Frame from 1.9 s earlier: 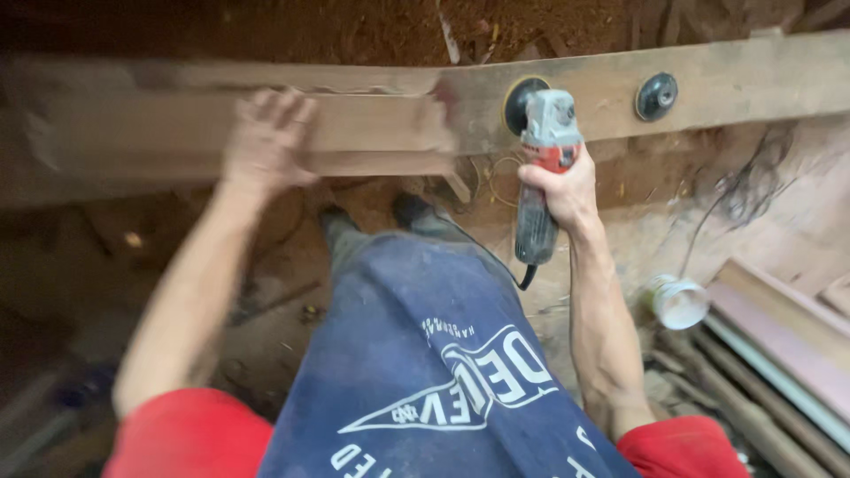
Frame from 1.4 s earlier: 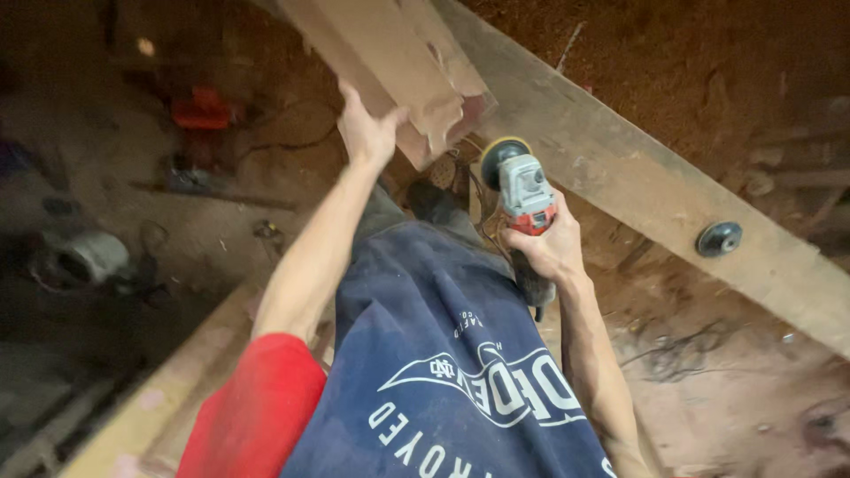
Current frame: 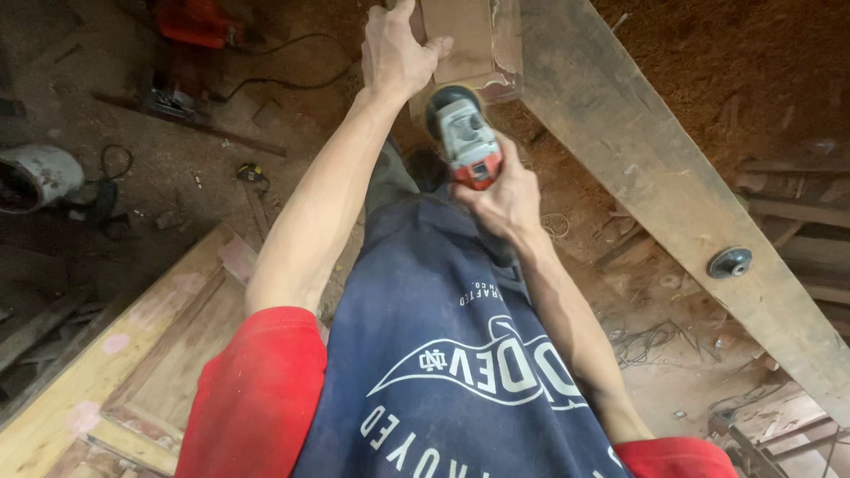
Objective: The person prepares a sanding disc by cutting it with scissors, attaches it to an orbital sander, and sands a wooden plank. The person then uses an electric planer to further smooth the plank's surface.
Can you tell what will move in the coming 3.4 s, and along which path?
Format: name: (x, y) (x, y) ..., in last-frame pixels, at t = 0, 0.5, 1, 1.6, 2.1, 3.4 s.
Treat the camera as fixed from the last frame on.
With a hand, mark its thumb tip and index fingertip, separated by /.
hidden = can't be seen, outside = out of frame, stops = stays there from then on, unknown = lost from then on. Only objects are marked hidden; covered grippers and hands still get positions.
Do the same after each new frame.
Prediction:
reddish-brown bevelled wooden panel: (465, 33) (466, 31) (467, 33) (463, 30) outside hidden
grey and red electric disc sander: (475, 166) (464, 175) (492, 174) (514, 174) (629, 218) (488, 149)
left hand: (446, 43)/outside (448, 44)/outside (450, 47)/outside (448, 51)/outside (414, 64)/outside unknown
right hand: (456, 189)/(496, 131) (454, 199)/(488, 141) (467, 194)/(505, 140) (471, 189)/(512, 137) (599, 215)/(627, 199) (461, 162)/(515, 120)

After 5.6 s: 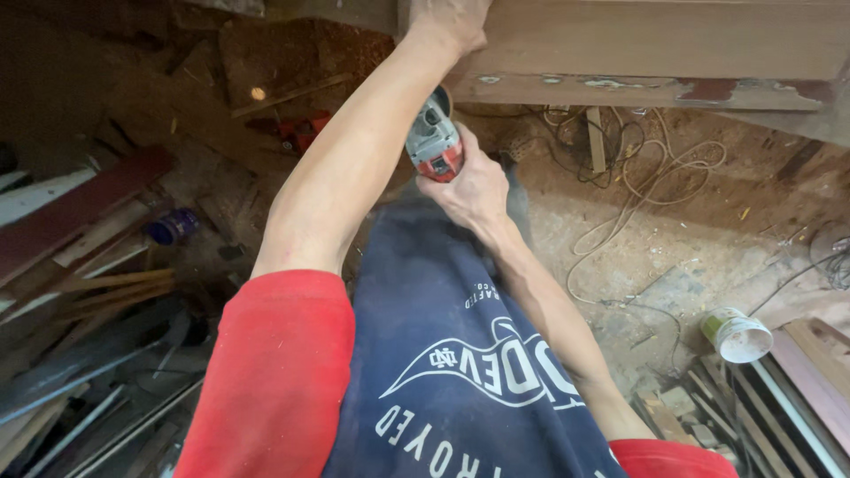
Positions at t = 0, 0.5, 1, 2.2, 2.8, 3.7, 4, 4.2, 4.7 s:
reddish-brown bevelled wooden panel: hidden (619, 48) (603, 33) (570, 27) (575, 34) (592, 26) (578, 29) stops
grey and red electric disc sander: (438, 159) (606, 166) (594, 156) (657, 155) (688, 162) (656, 147) (748, 152) (766, 156) (630, 153)
right hand: (429, 182)/(467, 123) (567, 169)/(607, 142) (573, 174)/(617, 128) (631, 171)/(669, 135) (650, 165)/(682, 140) (630, 162)/(668, 126) (720, 156)/(749, 137) (741, 159)/(767, 141) (615, 176)/(653, 131)

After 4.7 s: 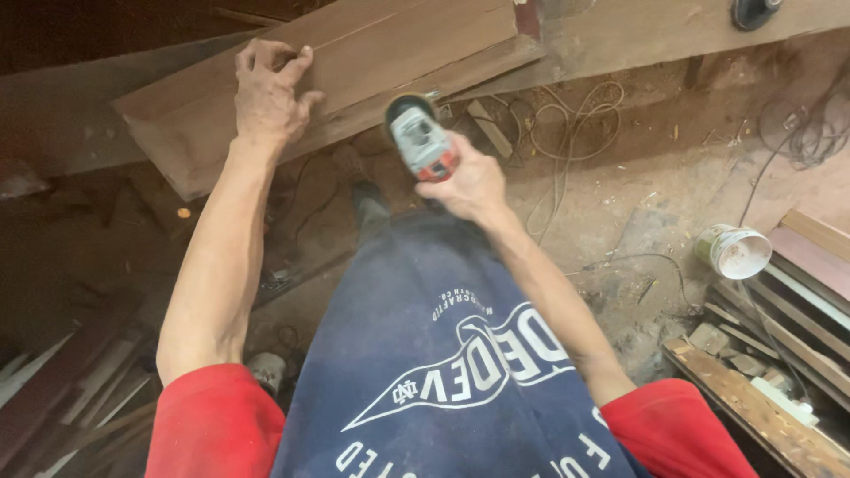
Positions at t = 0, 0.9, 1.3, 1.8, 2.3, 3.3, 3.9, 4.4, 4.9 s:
reddish-brown bevelled wooden panel: (339, 77) (363, 63) (360, 66) (299, 67) (255, 114) (277, 195) (278, 194) (282, 195) (289, 192)
grey and red electric disc sander: (433, 162) (327, 188) (434, 151) (572, 111) (544, 139) (341, 282) (340, 285) (346, 289) (358, 277)
left hand: (319, 103)/(311, 55) (320, 66)/(339, 42) (341, 100)/(333, 47) (286, 113)/(261, 76) (319, 128)/(287, 156) (254, 206)/(230, 211) (259, 205)/(227, 206) stops
right hand: (425, 188)/(448, 134) (326, 214)/(339, 154) (417, 177)/(441, 125) (546, 128)/(562, 105) (524, 149)/(533, 118) (345, 311)/(333, 258) (344, 309)/(329, 256) (353, 311)/(339, 258) (364, 296)/(350, 247)

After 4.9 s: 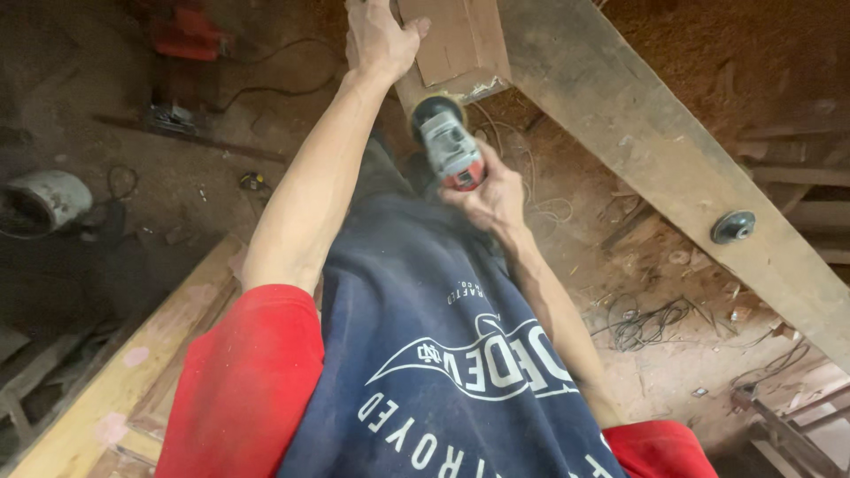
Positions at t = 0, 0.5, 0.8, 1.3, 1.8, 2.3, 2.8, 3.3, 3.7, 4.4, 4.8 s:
reddish-brown bevelled wooden panel: (454, 37) (460, 35) (462, 33) (453, 31) outside outside outside (522, 16) (523, 30) (518, 22) (516, 15)
grey and red electric disc sander: (460, 169) (457, 168) (501, 154) (521, 146) (527, 152) (576, 174) (599, 172) (578, 144) (549, 107) (640, 123) (613, 96)
left hand: (424, 23)/outside (428, 25)/outside (430, 24)/outside (430, 28)/outside (432, 31)/outside (417, 26)/outside (381, 23)/outside (417, 37)/outside (493, 8)/outside (510, 8)/outside outside
right hand: (452, 189)/(476, 136) (447, 192)/(473, 140) (474, 175)/(503, 126) (493, 164)/(528, 119) (498, 175)/(533, 135) (557, 173)/(574, 162) (583, 164)/(601, 152) (555, 139)/(577, 133) (530, 102)/(571, 98) (623, 104)/(643, 111) (587, 93)/(619, 90)

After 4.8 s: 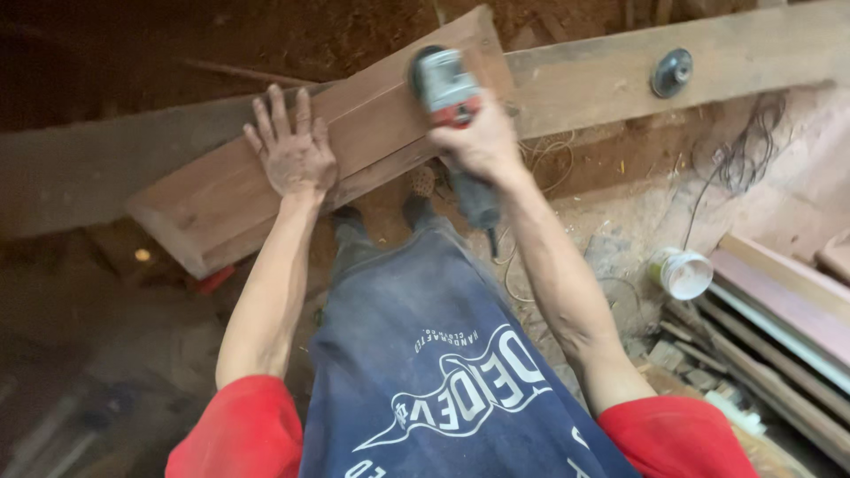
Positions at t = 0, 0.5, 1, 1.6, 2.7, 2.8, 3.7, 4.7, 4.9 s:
reddish-brown bevelled wooden panel: (332, 143) (338, 152) (327, 139) (324, 140) (349, 151) (348, 154) (355, 153) (338, 141) (341, 131)
grey and red electric disc sander: (456, 113) (345, 176) (283, 218) (223, 207) (441, 182) (477, 166) (488, 145) (546, 178) (551, 168)
left hand: (322, 124)/(304, 90) (227, 214)/(198, 209) (214, 234)/(203, 225) (203, 229)/(195, 216) (348, 170)/(315, 131) (351, 168)/(314, 129) (350, 171)/(312, 131) (356, 133)/(303, 88) (341, 93)/(304, 77)
right hand: (431, 135)/(459, 100) (340, 189)/(359, 146) (284, 229)/(298, 188) (244, 220)/(261, 177) (421, 202)/(451, 160) (446, 184)/(474, 156) (454, 163)/(487, 133) (569, 156)/(532, 145) (595, 158)/(544, 139)

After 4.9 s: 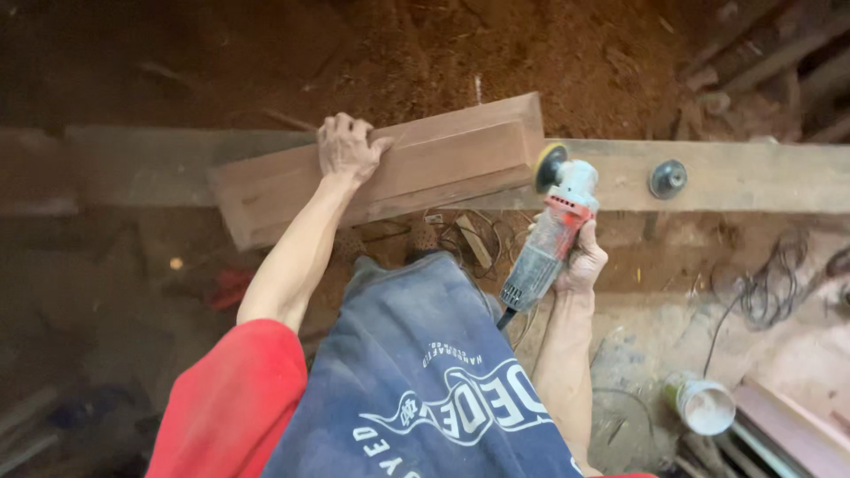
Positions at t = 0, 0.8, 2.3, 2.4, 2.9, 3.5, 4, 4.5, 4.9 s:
reddish-brown bevelled wooden panel: (385, 170) (231, 248) (210, 321) (228, 335) (304, 345) (324, 471) outside hidden hidden
grey and red electric disc sander: (558, 223) (365, 136) (294, 116) (284, 137) (343, 290) (343, 290) (343, 290) (343, 290) (323, 280)
left hand: (392, 142)/(365, 126) (217, 258)/(244, 258) (215, 293)/(217, 289) (214, 285)/(219, 286) (295, 338)/(332, 318) (393, 456)/(397, 451) (395, 457)/(400, 451) (311, 409)/(311, 406) (307, 260)/(308, 257)
right hand: (599, 222)/(557, 202) (371, 167)/(388, 106) (326, 160)/(327, 91) (319, 172)/(316, 110) (349, 378)/(345, 358) (338, 467)/(337, 458) (311, 462)/(310, 456) (322, 340)/(323, 332) (358, 247)/(365, 208)

